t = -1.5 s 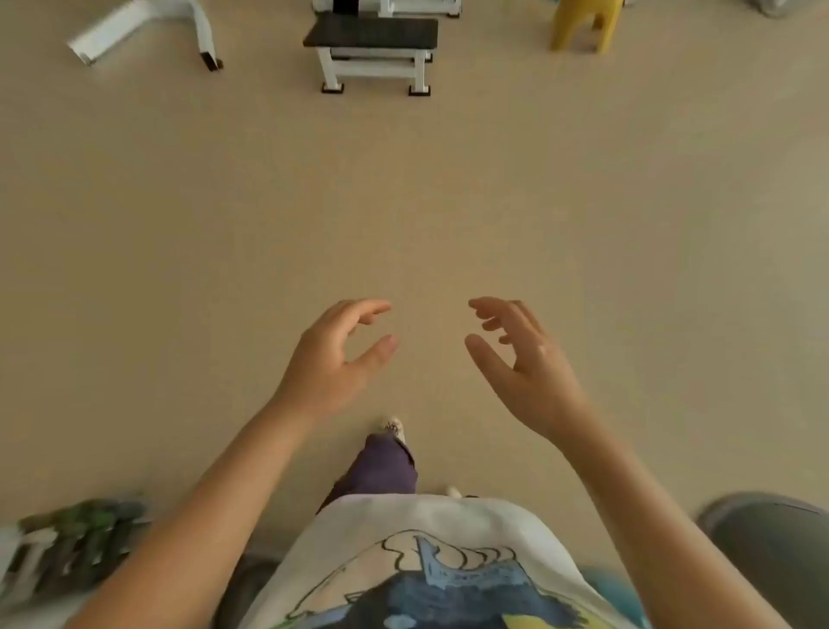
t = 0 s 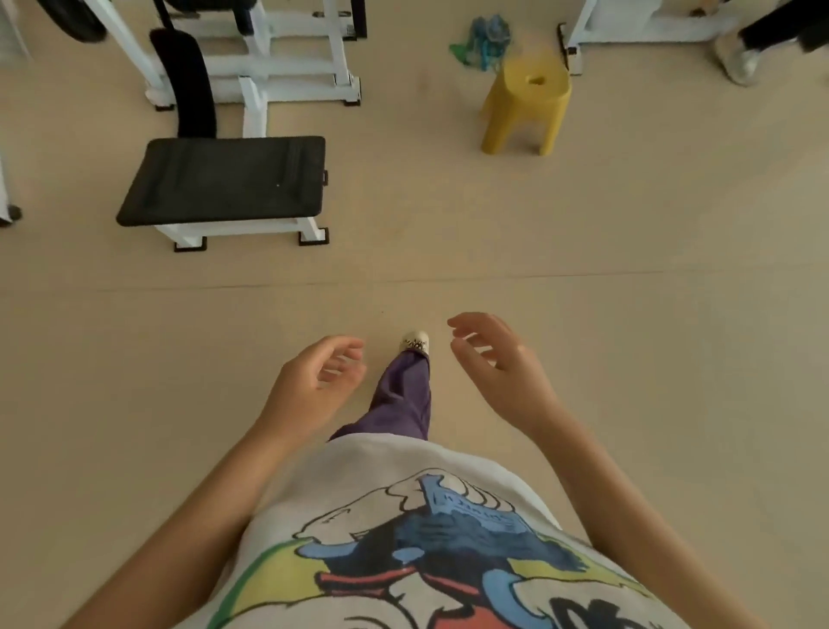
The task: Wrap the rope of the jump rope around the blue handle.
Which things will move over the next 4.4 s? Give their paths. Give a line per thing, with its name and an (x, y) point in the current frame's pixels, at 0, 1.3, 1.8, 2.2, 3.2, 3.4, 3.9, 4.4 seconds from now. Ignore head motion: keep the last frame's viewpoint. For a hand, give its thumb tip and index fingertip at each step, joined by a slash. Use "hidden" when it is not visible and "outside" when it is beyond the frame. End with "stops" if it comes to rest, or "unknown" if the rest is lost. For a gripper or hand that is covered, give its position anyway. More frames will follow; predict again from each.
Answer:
tangle of thin green, blue and orange jump ropes: (477, 51) (477, 51) (477, 51) (477, 51) (477, 51) (477, 51) (477, 51) (496, 33)
left hand: (369, 368)/(369, 350) outside outside outside outside outside (489, 25)/(477, 31) (494, 17)/(492, 17)
right hand: (456, 342)/(447, 328) outside outside outside outside outside (497, 17)/(501, 24) (496, 13)/(499, 13)

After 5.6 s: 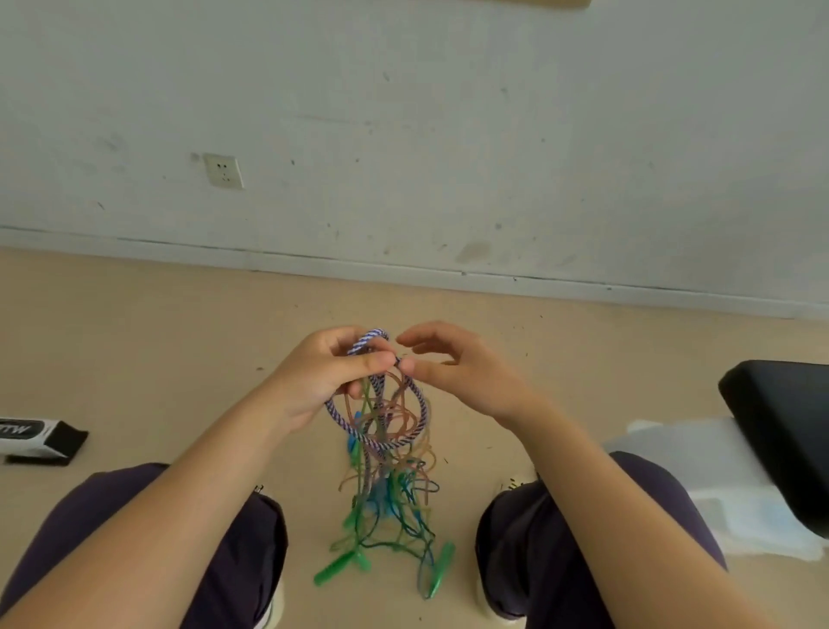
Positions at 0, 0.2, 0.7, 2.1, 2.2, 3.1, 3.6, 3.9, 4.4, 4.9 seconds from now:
striped jump rope with blue handles: (378, 396) (379, 397) (384, 389) (382, 411) (394, 412) (380, 429) (389, 439) (373, 447) (361, 465) (357, 455)
tangle of thin green, blue and orange jump ropes: (389, 499) (386, 492) (376, 492) (359, 518) (358, 519) (364, 531) stops
left hand: (399, 363)/(392, 354) (400, 367)/(390, 350) (390, 342)/(387, 328) (377, 360)/(378, 354) (369, 356)/(367, 355) (383, 360)/(386, 368) (417, 399)/(417, 374) (402, 378)/(370, 399) (395, 386)/(392, 403) (353, 371)/(347, 397)
right hand: (397, 363)/(397, 344) (388, 376)/(387, 371) (402, 345)/(399, 355) (415, 349)/(416, 353) (420, 345)/(422, 351) (408, 369)/(412, 368) (412, 352)/(402, 359) (414, 340)/(427, 365) (395, 400)/(387, 371) (439, 342)/(449, 363)

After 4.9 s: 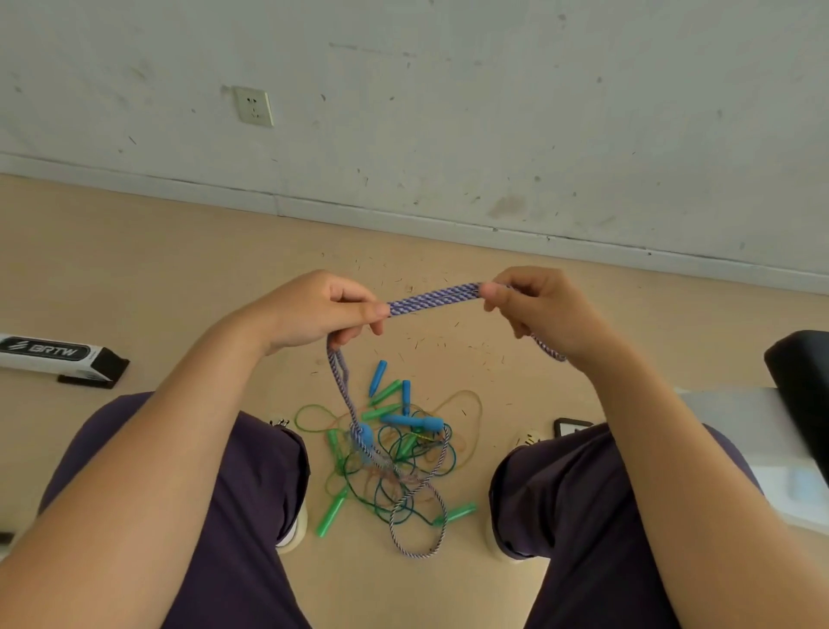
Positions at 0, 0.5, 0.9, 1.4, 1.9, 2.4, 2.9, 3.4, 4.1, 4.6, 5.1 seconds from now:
striped jump rope with blue handles: (389, 389) (392, 389) (385, 382) (386, 377) (393, 351) (389, 351) (376, 355) (378, 357) (378, 350) (376, 354) (378, 361)
left hand: (388, 307)/(381, 333) (416, 297)/(410, 323) (436, 314)/(433, 335) (434, 324)/(429, 340) (416, 327)/(423, 338) (427, 326)/(428, 333) (421, 323)/(421, 334) (420, 328)/(420, 339) (405, 321)/(407, 325) (415, 323)/(414, 330) (422, 328)/(414, 337)
right hand: (479, 282)/(486, 306) (473, 274)/(477, 296) (437, 313)/(444, 329) (435, 318)/(436, 329) (489, 271)/(487, 288) (426, 327)/(425, 312) (426, 328)/(428, 317) (427, 334)/(429, 341) (435, 309)/(443, 334) (431, 306)/(437, 335) (419, 323)/(432, 349)

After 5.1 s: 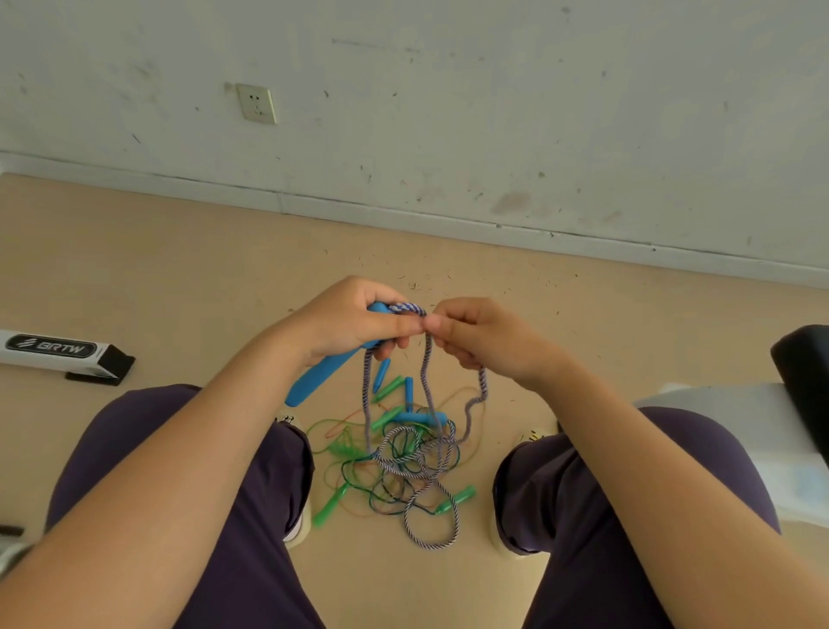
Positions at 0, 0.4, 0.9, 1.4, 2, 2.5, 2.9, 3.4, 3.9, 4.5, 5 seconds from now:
striped jump rope with blue handles: (382, 357) (381, 353) (384, 351) (386, 351) (387, 351) (369, 335) (384, 349) (383, 347) (373, 337) (371, 338) (381, 339)
left hand: (426, 323)/(418, 332) (420, 324)/(416, 330) (423, 327)/(421, 331) (426, 343)/(442, 303) (424, 334)/(418, 332) (386, 303)/(379, 311) (427, 317)/(422, 329) (427, 316)/(422, 331) (402, 306)/(397, 321) (405, 311)/(400, 325) (414, 314)/(411, 324)
right hand: (423, 318)/(436, 344) (426, 312)/(432, 341) (430, 309)/(434, 349) (422, 321)/(434, 352) (427, 322)/(432, 348) (502, 253)/(493, 280) (421, 325)/(429, 316) (440, 313)/(444, 299) (496, 267)/(499, 266) (493, 267)/(493, 264) (456, 292)/(464, 292)

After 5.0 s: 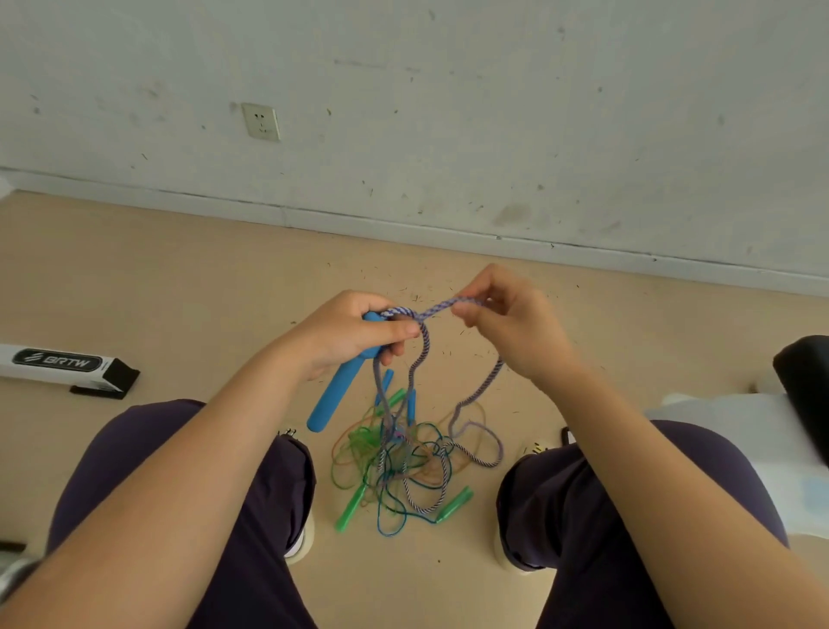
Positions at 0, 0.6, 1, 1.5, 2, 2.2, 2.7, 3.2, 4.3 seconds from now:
striped jump rope with blue handles: (382, 353) (389, 357) (376, 358) (369, 363) (386, 366) (379, 368) (394, 364) (401, 343) (440, 336)
left hand: (414, 328)/(412, 338) (425, 329)/(425, 337) (411, 329)/(407, 338) (409, 331)/(404, 343) (415, 335)/(414, 336) (419, 343)/(424, 342) (430, 351)/(428, 338) (423, 361)/(424, 324) (431, 371)/(423, 368)
right hand: (456, 306)/(463, 306) (434, 324)/(436, 318) (464, 303)/(471, 293) (488, 282)/(487, 283) (463, 293)/(467, 296) (438, 323)/(440, 312) (458, 298)/(461, 303) (484, 285)/(488, 289) (454, 289)/(455, 305)

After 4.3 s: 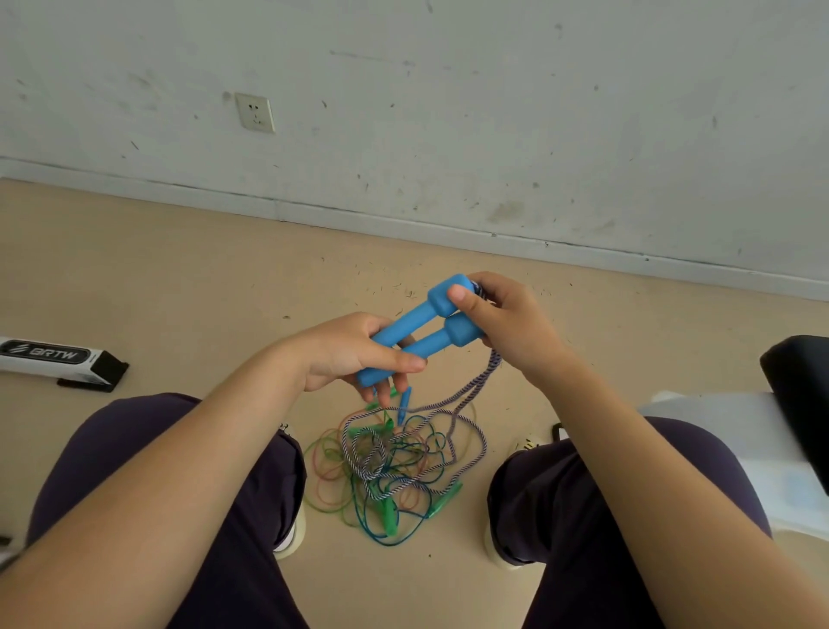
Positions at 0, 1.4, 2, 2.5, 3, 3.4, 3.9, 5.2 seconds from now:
striped jump rope with blue handles: (434, 331) (418, 317) (437, 376) (444, 356) (432, 331) (429, 310) (402, 262) (413, 287)
left hand: (424, 365)/(417, 363) (411, 346)/(395, 349) (441, 379)/(403, 392) (428, 381)/(403, 369) (426, 366)/(409, 368) (422, 336)/(405, 352) (404, 283)/(394, 306) (413, 318)/(394, 330)
right hand: (449, 284)/(450, 299) (429, 336)/(429, 332) (424, 341)/(444, 327) (429, 322)/(432, 320) (431, 323)/(438, 302) (443, 289)/(439, 289) (438, 295)/(435, 318) (439, 296)/(444, 313)

